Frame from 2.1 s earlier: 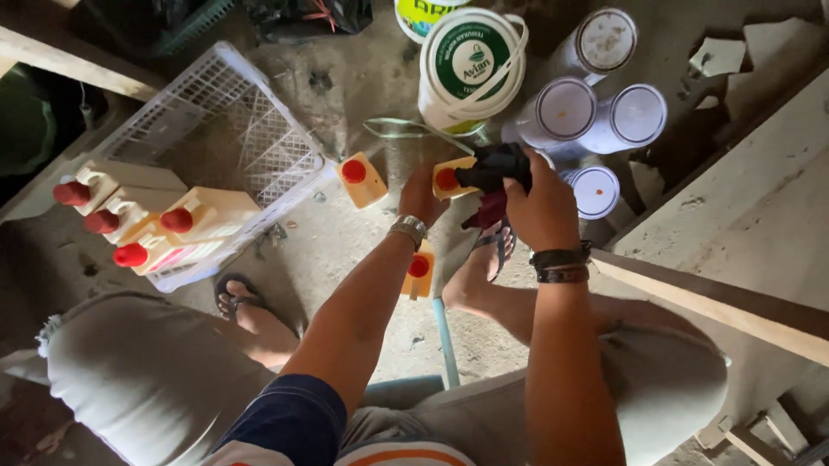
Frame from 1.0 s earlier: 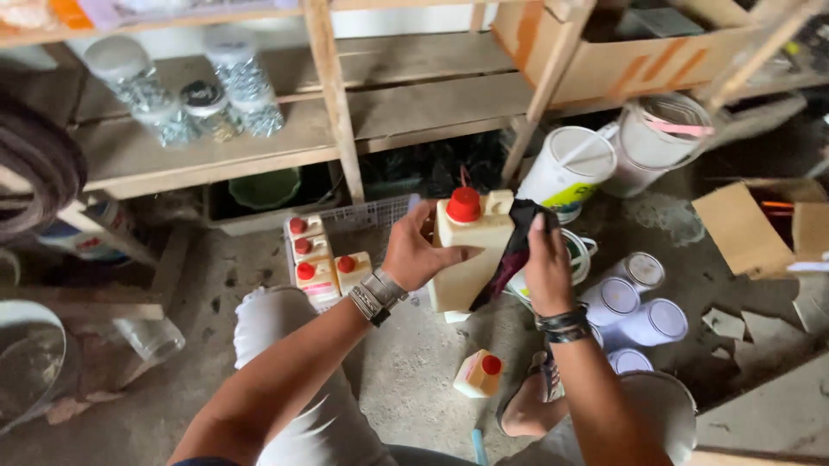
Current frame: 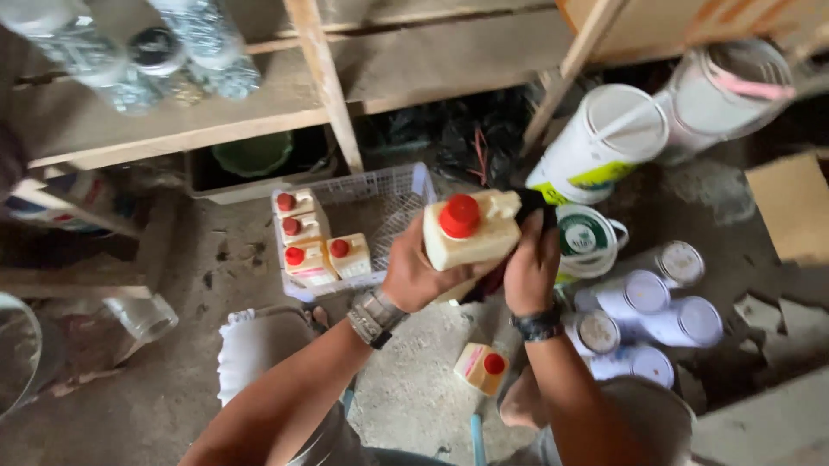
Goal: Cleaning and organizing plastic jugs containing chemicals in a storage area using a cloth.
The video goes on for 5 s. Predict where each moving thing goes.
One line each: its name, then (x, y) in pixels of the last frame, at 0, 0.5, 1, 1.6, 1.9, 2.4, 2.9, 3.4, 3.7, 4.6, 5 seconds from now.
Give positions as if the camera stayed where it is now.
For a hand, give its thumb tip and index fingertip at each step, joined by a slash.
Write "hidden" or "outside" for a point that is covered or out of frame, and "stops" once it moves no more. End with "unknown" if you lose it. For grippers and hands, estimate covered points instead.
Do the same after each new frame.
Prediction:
cream plastic jug with red cap: (470, 237) (453, 232) (451, 237) (447, 232) (446, 228) (454, 245) stops
black and maroon cloth: (531, 217) (520, 228) (490, 244) (516, 243) (563, 218) (493, 246) (486, 246) (476, 253) (474, 255) (481, 248) (487, 252)
left hand: (484, 267)/(452, 209) (472, 263)/(430, 206) (468, 268)/(432, 225) (468, 255)/(429, 222) (456, 255)/(424, 211) (472, 274)/(437, 234) (471, 275)/(440, 240) (463, 273)/(438, 239) (465, 277)/(441, 239) (473, 274)/(442, 241) (473, 282)/(448, 244)
right hand: (538, 216)/(532, 205) (520, 229)/(539, 217) (476, 254)/(486, 228) (524, 239)/(537, 239) (601, 214)/(604, 194) (481, 252)/(488, 240) (473, 251)/(486, 241) (460, 265)/(470, 252) (460, 267)/(467, 252) (462, 288)/(487, 226) (450, 272)/(489, 236)

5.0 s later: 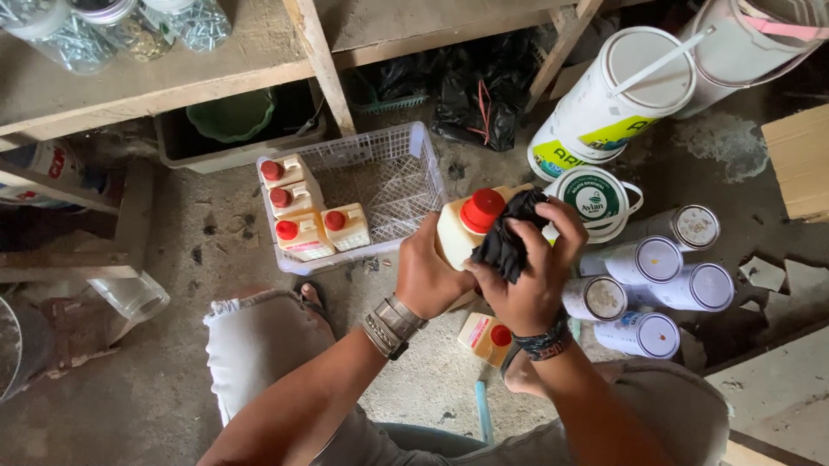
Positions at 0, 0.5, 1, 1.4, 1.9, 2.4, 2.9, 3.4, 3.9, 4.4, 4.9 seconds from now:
cream plastic jug with red cap: (468, 228) (481, 234) (467, 238) (485, 254) (506, 255) (482, 272) (502, 288) (470, 258) (484, 276) (498, 290) (481, 304)
black and maroon cloth: (510, 237) (555, 216) (510, 217) (535, 248) (610, 221) (509, 249) (538, 287) (503, 245) (503, 247) (525, 294) (492, 242)
left hand: (490, 267)/(462, 224) (497, 259)/(460, 216) (501, 267)/(462, 224) (504, 291)/(477, 238) (501, 291)/(486, 235) (507, 303)/(486, 253) (510, 323)/(504, 268) (502, 286)/(478, 245) (505, 305)/(488, 253) (509, 321)/(502, 267) (501, 307)/(485, 268)
right hand: (468, 259)/(512, 219) (589, 196)/(581, 195) (504, 249)/(505, 195) (538, 238)/(529, 206) (666, 234)/(663, 178) (479, 245)/(505, 224) (510, 226)/(536, 244) (477, 269)/(478, 233) (485, 246)/(504, 233) (504, 242)/(522, 243) (458, 275)/(466, 255)

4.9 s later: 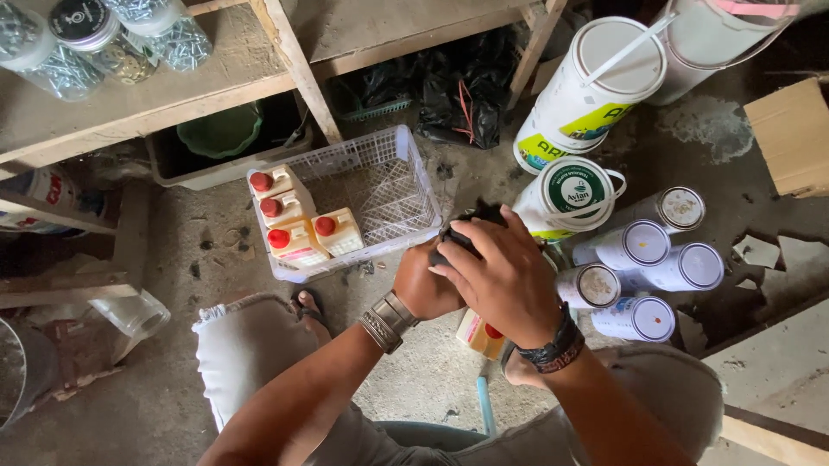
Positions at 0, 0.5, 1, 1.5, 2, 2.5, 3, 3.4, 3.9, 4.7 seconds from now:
cream plastic jug with red cap: (465, 293) (448, 308) (449, 266) (457, 246) (450, 239) (455, 245) (453, 243) (455, 242) (456, 235) (460, 244)
black and maroon cloth: (466, 230) (463, 233) (468, 236) (508, 229) (482, 243) (503, 236) (497, 233) (494, 240) (500, 246) (519, 232)
left hand: (486, 295)/(468, 259) (477, 277)/(462, 254) (475, 262)/(461, 233) (482, 269)/(456, 225) (471, 266)/(450, 226) (483, 268)/(455, 222) (482, 271)/(454, 224) (478, 269)/(450, 225) (479, 267)/(449, 222) (489, 265)/(458, 219)
right hand: (436, 265)/(442, 245) (436, 283)/(441, 270) (455, 292)/(456, 277) (495, 262)/(500, 238) (457, 288)/(457, 267) (486, 274)/(488, 243) (484, 287)/(482, 258) (475, 291)/(474, 264) (495, 277)/(490, 253) (518, 263)/(520, 242)

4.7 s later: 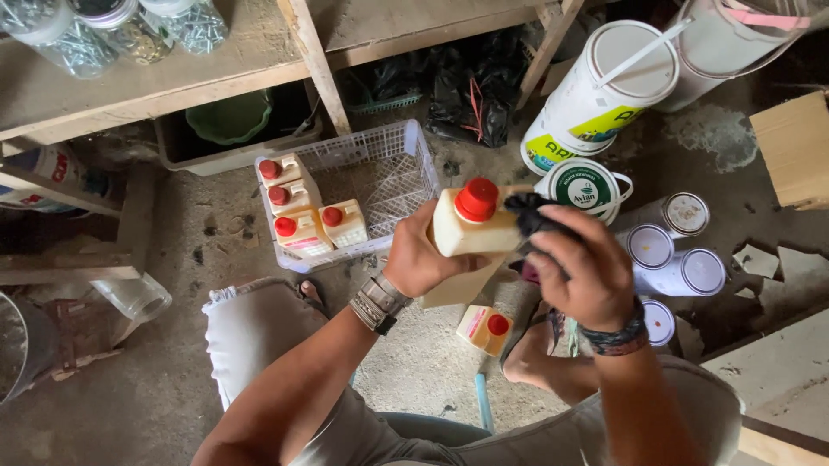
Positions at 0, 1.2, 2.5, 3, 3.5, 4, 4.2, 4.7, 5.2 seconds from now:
cream plastic jug with red cap: (473, 236) (479, 234) (498, 262) (492, 265) (490, 245) (497, 234) (499, 230) (456, 246) (472, 258)
black and maroon cloth: (534, 225) (578, 210) (549, 264) (557, 258) (538, 240) (566, 238) (580, 240) (647, 222) (543, 228)
left hand: (502, 258)/(471, 211) (500, 261)/(469, 215) (506, 300)/(493, 242) (504, 300)/(498, 242) (495, 274)/(488, 221) (453, 234)/(453, 218) (441, 237)/(463, 227) (403, 241)/(454, 233) (419, 249)/(451, 239)
right hand: (532, 256)/(534, 235) (621, 198)/(621, 180) (545, 209)/(539, 206) (522, 251)/(534, 206) (505, 231)/(517, 187) (540, 208)/(579, 168) (551, 209)/(592, 173) (701, 211)/(696, 163) (553, 237)/(528, 192)

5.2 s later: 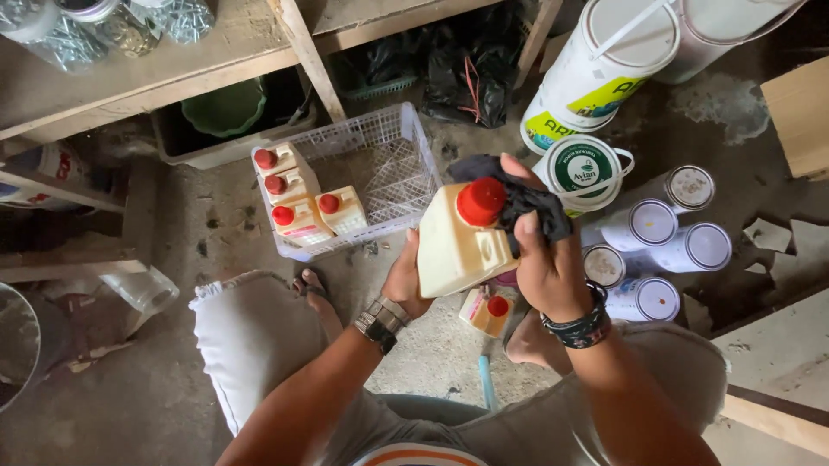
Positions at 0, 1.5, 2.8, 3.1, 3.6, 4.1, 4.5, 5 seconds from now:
cream plastic jug with red cap: (464, 239) (444, 220) (438, 222) (445, 221) (438, 218) (439, 208) (432, 223) (415, 201)
black and maroon cloth: (521, 201) (531, 245) (485, 224) (484, 238) (482, 244) (548, 235) (463, 233) (441, 236)
left hand: (409, 232)/(442, 222) (384, 217)/(419, 211) (384, 222)/(417, 209) (382, 220)/(423, 214) (378, 220)/(410, 214) (380, 215)/(409, 214) (391, 224)/(424, 229) (371, 209)/(432, 208)
right hand: (530, 209)/(506, 166) (548, 251)/(515, 222) (480, 252)/(492, 193) (469, 253)/(488, 181) (470, 248)/(499, 199) (554, 245)/(590, 198) (442, 238)/(446, 219) (442, 286)/(424, 277)

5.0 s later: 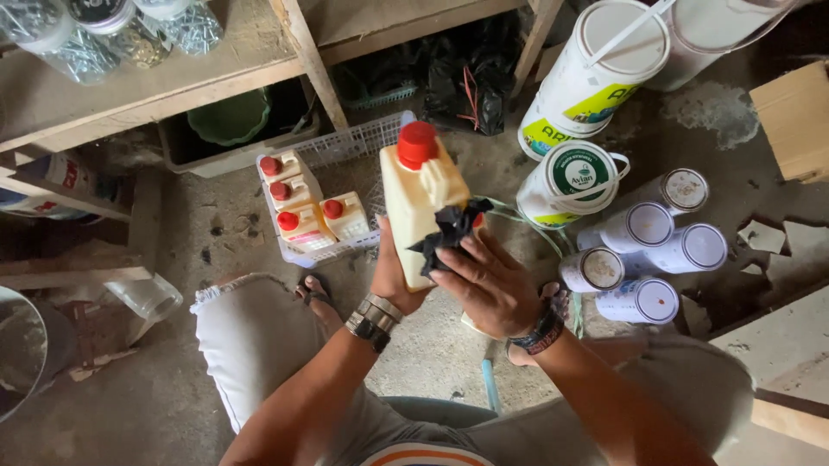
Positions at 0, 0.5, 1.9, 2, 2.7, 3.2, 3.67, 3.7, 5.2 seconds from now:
cream plastic jug with red cap: (424, 201) (469, 249) (482, 276) (484, 274) (478, 276) (481, 281) (480, 285) (481, 283) (458, 229)
black and maroon cloth: (449, 234) (515, 209) (538, 225) (534, 222) (537, 245) (539, 247) (537, 249) (537, 246) (511, 211)
left hand: (380, 209)/(439, 208) (420, 233)/(447, 224) (443, 248)/(466, 267) (445, 247)/(466, 265) (439, 251)/(459, 263) (444, 250)/(467, 264) (440, 258)/(470, 260) (439, 259)/(470, 260) (400, 230)/(433, 230)
right hand: (450, 283)/(433, 273) (535, 249)/(535, 188) (540, 205)/(533, 200) (549, 194)/(542, 190) (517, 238)/(509, 229) (534, 201)/(520, 198) (522, 197)/(502, 193) (521, 194)/(500, 191) (473, 246)/(524, 187)

